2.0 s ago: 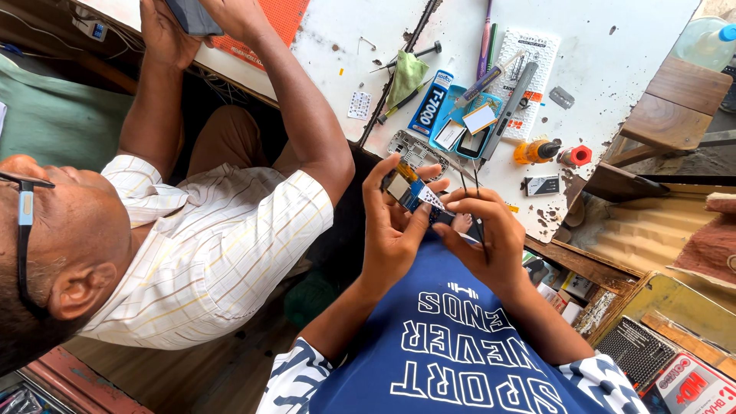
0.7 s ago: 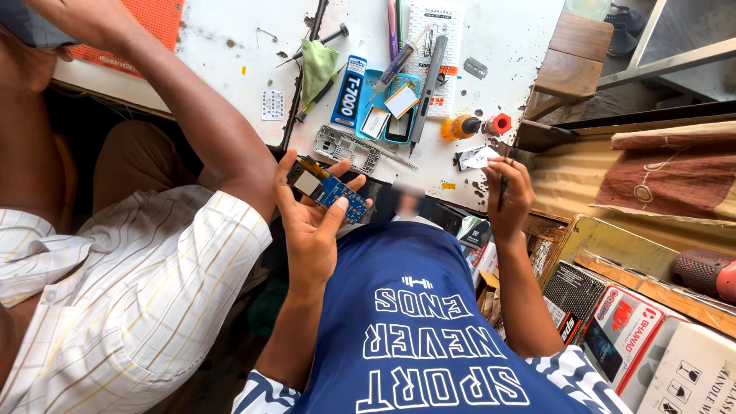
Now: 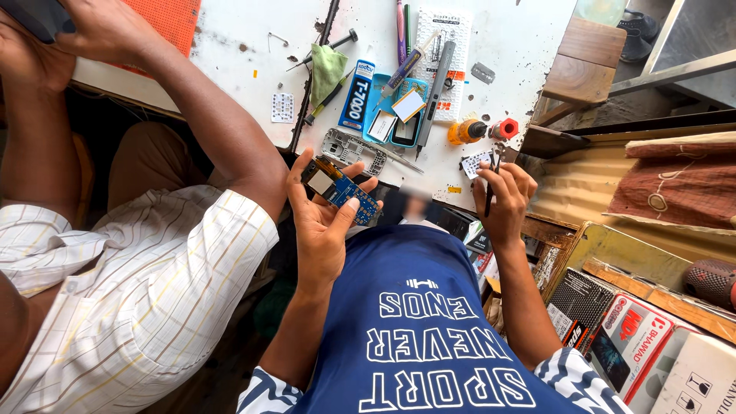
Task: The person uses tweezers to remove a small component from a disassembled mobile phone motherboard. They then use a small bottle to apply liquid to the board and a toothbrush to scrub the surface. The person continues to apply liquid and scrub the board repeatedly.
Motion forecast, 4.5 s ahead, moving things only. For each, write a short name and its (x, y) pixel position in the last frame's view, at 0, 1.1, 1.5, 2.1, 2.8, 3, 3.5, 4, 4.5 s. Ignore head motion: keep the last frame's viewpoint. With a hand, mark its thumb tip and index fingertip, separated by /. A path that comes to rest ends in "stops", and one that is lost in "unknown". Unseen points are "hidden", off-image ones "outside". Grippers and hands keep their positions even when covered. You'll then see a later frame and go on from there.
blue phone circuit board: (340, 192) (342, 187) (343, 186) (343, 176) (365, 185) (366, 186) stops
black tweezers: (491, 184) (379, 206) stops
white keypad dome sheet: (475, 164) (455, 174) stops
orange squeeze bottle with black nozzle: (467, 132) (467, 132) (471, 134) (489, 195) (456, 205) (457, 204) (443, 197) (451, 213) (448, 204)
left hand: (354, 201)/(309, 150) (294, 188)/(312, 140) (286, 184)/(313, 138) (295, 170)/(306, 129) (315, 175)/(335, 136) stops
right hand: (477, 179)/(480, 173) (458, 160)/(482, 151) (457, 131)/(478, 115) (495, 212)/(523, 174) (458, 225)/(484, 175) (457, 219)/(483, 176) (442, 213)/(469, 165) (448, 231)/(473, 185) (446, 224)/(472, 179)

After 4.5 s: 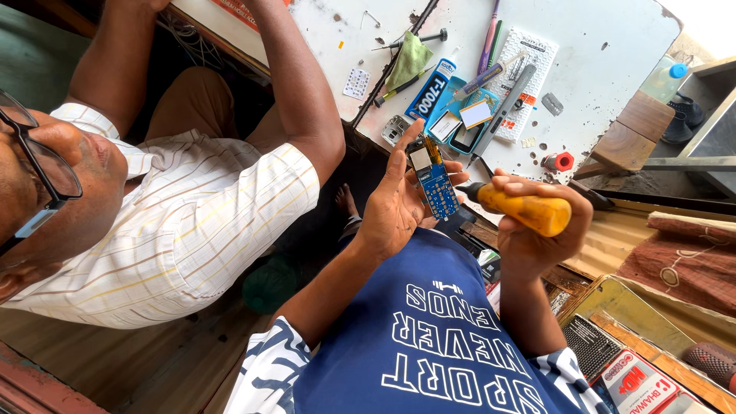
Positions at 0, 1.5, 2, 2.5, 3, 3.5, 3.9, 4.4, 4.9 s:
blue phone circuit board: (432, 178) (411, 173) (412, 173) (411, 173) (411, 172) (410, 173) (412, 174) (420, 178) (425, 182)
orange squeeze bottle with black nozzle: (520, 207) (492, 241) (493, 238) (489, 239) (491, 240) (501, 236) (501, 237) (507, 233) (496, 228)
left hand: (390, 152)/(415, 122) (369, 146)/(418, 126) (371, 147)/(421, 127) (372, 146)/(420, 128) (371, 143)/(421, 127) (371, 142)/(419, 128) (374, 140)/(421, 129) (380, 152)/(430, 134) (385, 155)/(438, 137)
right hand: (510, 226)/(545, 191) (476, 262)/(515, 226) (477, 258)/(515, 225) (472, 259)/(509, 224) (475, 260)/(513, 225) (488, 254)/(524, 222) (486, 254)/(526, 222) (490, 253)/(534, 219) (478, 248)/(520, 213)

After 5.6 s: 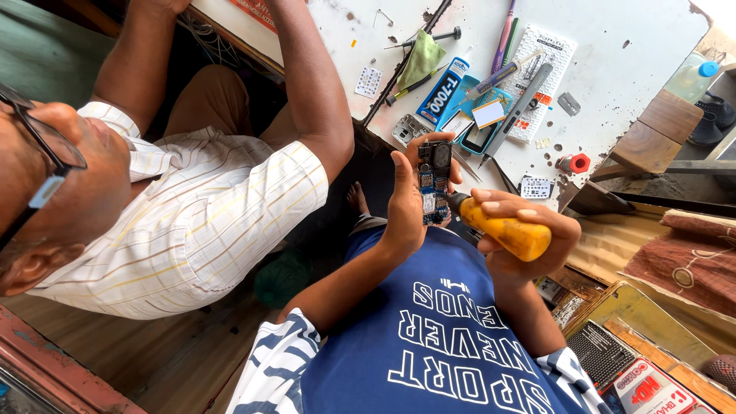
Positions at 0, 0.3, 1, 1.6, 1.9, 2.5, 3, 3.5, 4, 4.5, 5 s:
blue phone circuit board: (434, 182) (435, 184) (437, 186) (422, 184) (411, 190) (408, 184) (407, 185) (396, 193) (384, 185) (388, 175) (418, 175)
orange squeeze bottle with black nozzle: (503, 227) (501, 226) (503, 215) (605, 171) (587, 139) (553, 147) (533, 156) (541, 158) stops
purple and pink toothbrush: (505, 38) (505, 38) (505, 38) (505, 38) (505, 38) (505, 38) (505, 38) (516, 7) (522, 0) (431, 210) (445, 203)
left hand: (391, 153)/(448, 138) (392, 154)/(451, 139) (394, 157)/(451, 141) (384, 148)/(435, 141) (377, 154)/(422, 147) (371, 148)/(419, 145) (368, 148)/(417, 144) (355, 158)/(404, 149) (337, 155)/(393, 138) (342, 149)/(395, 128) (376, 158)/(426, 133)
right hand: (485, 251)/(526, 215) (485, 248)/(527, 210) (484, 237)/(530, 202) (621, 187)/(650, 163) (586, 152)/(607, 154) (548, 163)/(584, 141) (514, 158)/(548, 146) (496, 43)/(507, 30) (516, 26)/(528, 10) (451, 233)/(446, 214) (455, 235)/(451, 216)

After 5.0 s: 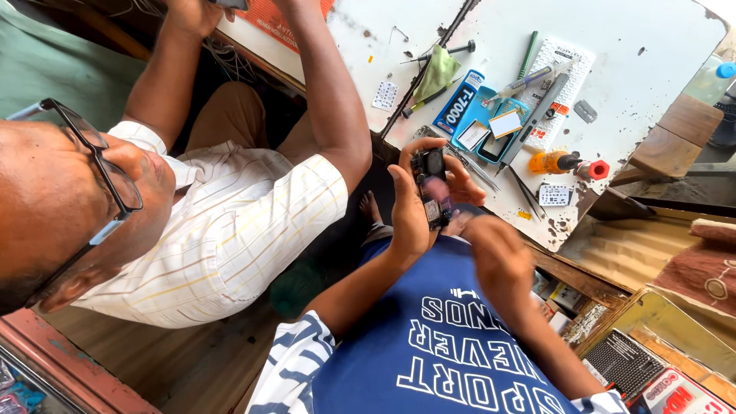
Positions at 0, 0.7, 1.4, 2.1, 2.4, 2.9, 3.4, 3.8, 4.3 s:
blue phone circuit board: (432, 187) (436, 190) (432, 173) (417, 163) (420, 166) (419, 163) (417, 163) (409, 165) (406, 170)
purple and pink toothbrush: (460, 214) (469, 212) (479, 225) (467, 228) (471, 238) (477, 226) (472, 216) (478, 234) (478, 229)
left hand: (391, 172)/(439, 146) (396, 173)/(440, 144) (387, 161)/(430, 129) (380, 148)/(413, 120) (381, 147)/(413, 120) (378, 156)/(405, 123) (379, 153)/(406, 127) (368, 147)/(396, 122) (364, 151)/(392, 125)

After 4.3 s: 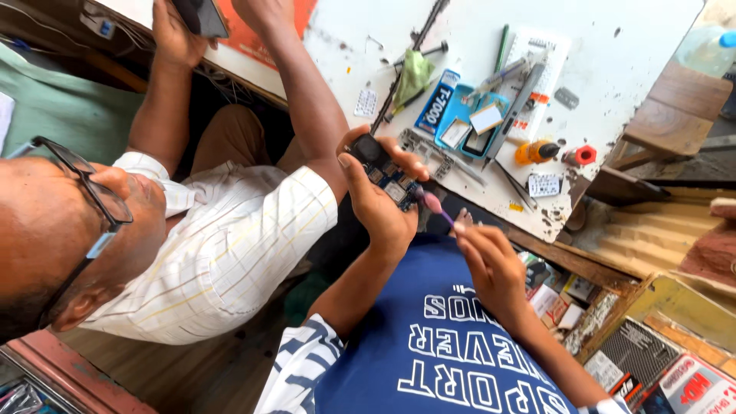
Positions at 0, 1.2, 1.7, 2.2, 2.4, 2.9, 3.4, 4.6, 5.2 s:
blue phone circuit board: (383, 171) (384, 177) (398, 182) (404, 180) (419, 178) (429, 178) (434, 178) (435, 180) (437, 183)
orange squeeze bottle with black nozzle: (536, 153) (536, 153) (525, 153) (567, 187) (541, 212) (559, 236) (477, 241) (459, 244) (469, 240)
purple and pink toothbrush: (451, 222) (570, 192) (531, 141) stops
left hand: (339, 157)/(365, 129) (342, 156)/(372, 133) (360, 154)/(390, 135) (368, 149)/(406, 134) (387, 143)/(425, 132) (400, 146)/(437, 137) (405, 145)/(443, 139) stops
right hand: (463, 235)/(459, 218) (558, 224)/(568, 206) (520, 166)/(545, 140) (576, 193)/(605, 172) (555, 225)/(577, 195) (611, 252)/(616, 199) (525, 252)/(547, 203) (503, 248)/(523, 212) (518, 249)/(534, 209)

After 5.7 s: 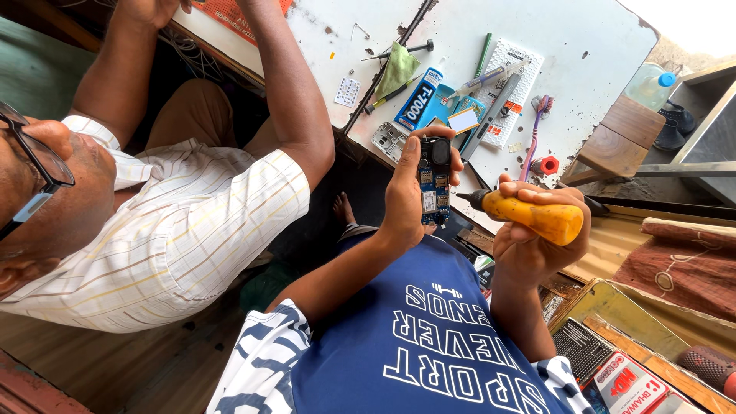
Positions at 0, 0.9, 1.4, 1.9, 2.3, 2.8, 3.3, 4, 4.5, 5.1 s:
orange squeeze bottle with black nozzle: (530, 214) (520, 199) (514, 202) (515, 210) (511, 211) (508, 209) (527, 206) (517, 208) (526, 204) (535, 205)
left hand: (410, 139)/(447, 134) (407, 145)/(462, 143) (407, 146)/(463, 144) (408, 143)/(461, 141) stops
right hand: (524, 230)/(544, 196) (514, 216)/(532, 180) (506, 215)/(526, 183) (506, 223)/(525, 192) (499, 221)/(518, 192) (500, 223)/(518, 192) (522, 222)/(538, 190) (509, 219)/(526, 188) (520, 215)/(537, 186) (531, 218)/(548, 187)

